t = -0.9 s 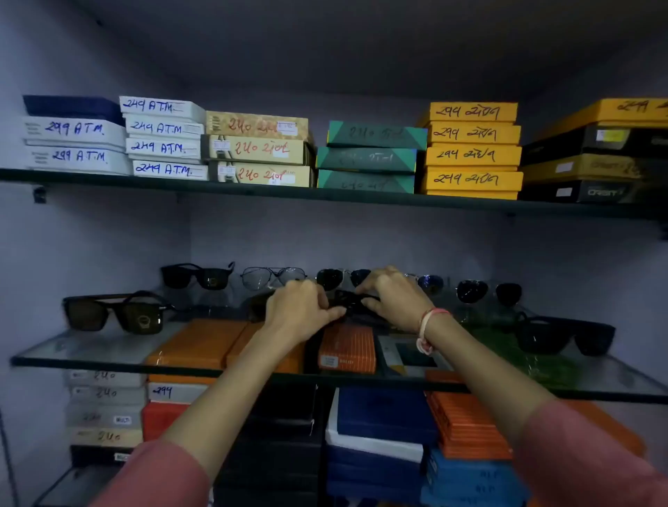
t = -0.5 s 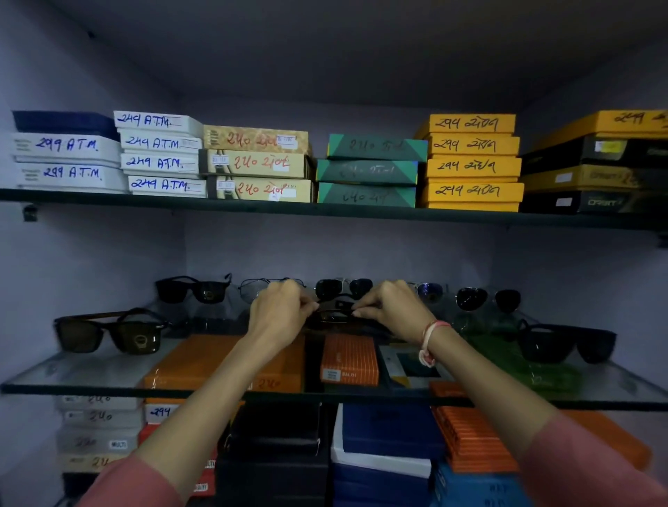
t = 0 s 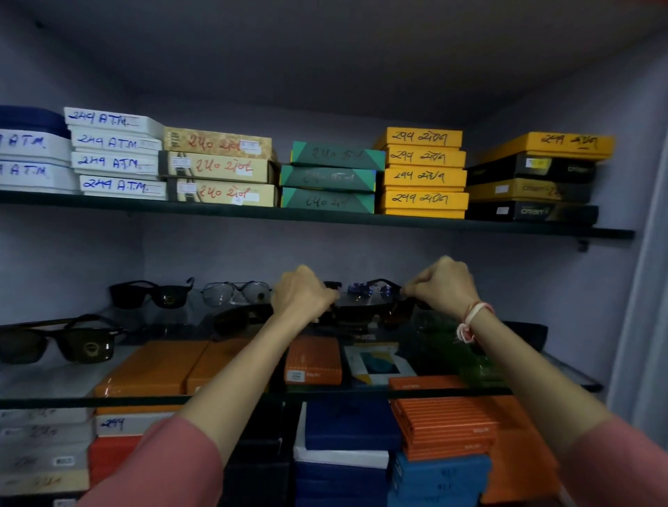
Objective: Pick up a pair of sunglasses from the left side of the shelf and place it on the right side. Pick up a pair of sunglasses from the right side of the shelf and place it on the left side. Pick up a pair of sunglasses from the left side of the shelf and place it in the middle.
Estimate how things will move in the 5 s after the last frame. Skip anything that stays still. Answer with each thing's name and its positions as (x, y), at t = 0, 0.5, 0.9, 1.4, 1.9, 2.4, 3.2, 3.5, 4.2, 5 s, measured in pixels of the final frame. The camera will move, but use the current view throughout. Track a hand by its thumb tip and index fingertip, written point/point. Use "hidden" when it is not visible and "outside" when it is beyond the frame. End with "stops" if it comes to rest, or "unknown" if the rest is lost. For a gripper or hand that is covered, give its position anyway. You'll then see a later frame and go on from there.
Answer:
brown-tinted sunglasses: (368, 312) (425, 330) (424, 334) (398, 333) stops
black sunglasses: hidden (339, 314) (339, 314) (339, 314) (313, 314) (303, 301) (320, 326) (325, 328) stops
dark olive-lens sunglasses: (245, 318) (245, 318) (245, 318) (245, 318) (245, 318) (245, 318) (245, 318) (245, 318) (245, 318) (202, 297)
left hand: (339, 289)/(327, 302) (388, 309)/(375, 315) (386, 315)/(373, 316) (329, 282)/(325, 296) (307, 304)/(309, 300) (288, 281)/(281, 288) (284, 306)/(273, 312) (282, 308)/(275, 311) (262, 294)/(232, 299) (178, 300)/(174, 288)
right hand: (402, 287)/(407, 289) (444, 314)/(463, 317) (438, 316)/(460, 311) (403, 289)/(413, 287) (345, 315)/(354, 300) (339, 290)/(348, 286) (348, 308)/(372, 306) (350, 310)/(373, 305) (313, 288)/(324, 288) (234, 280)/(248, 281)

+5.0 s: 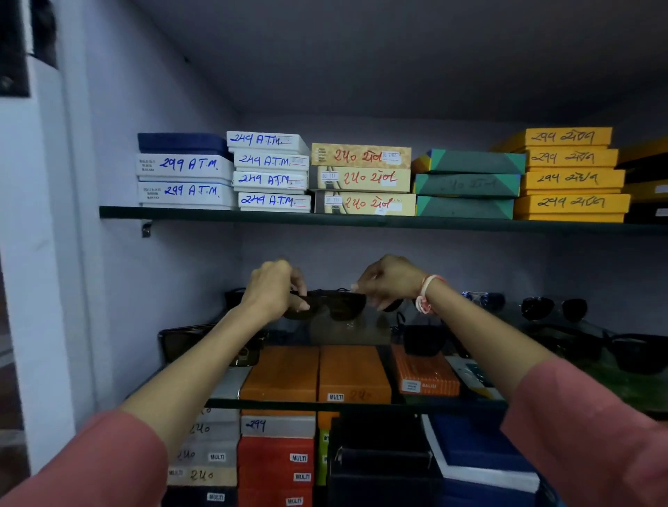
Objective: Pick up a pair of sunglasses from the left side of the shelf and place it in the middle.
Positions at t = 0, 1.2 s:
dark olive-lens sunglasses: (326, 305) (345, 334)
left hand: (305, 307)/(302, 296) (307, 308)/(296, 309)
right hand: (353, 289)/(360, 289) (382, 311)/(395, 311)

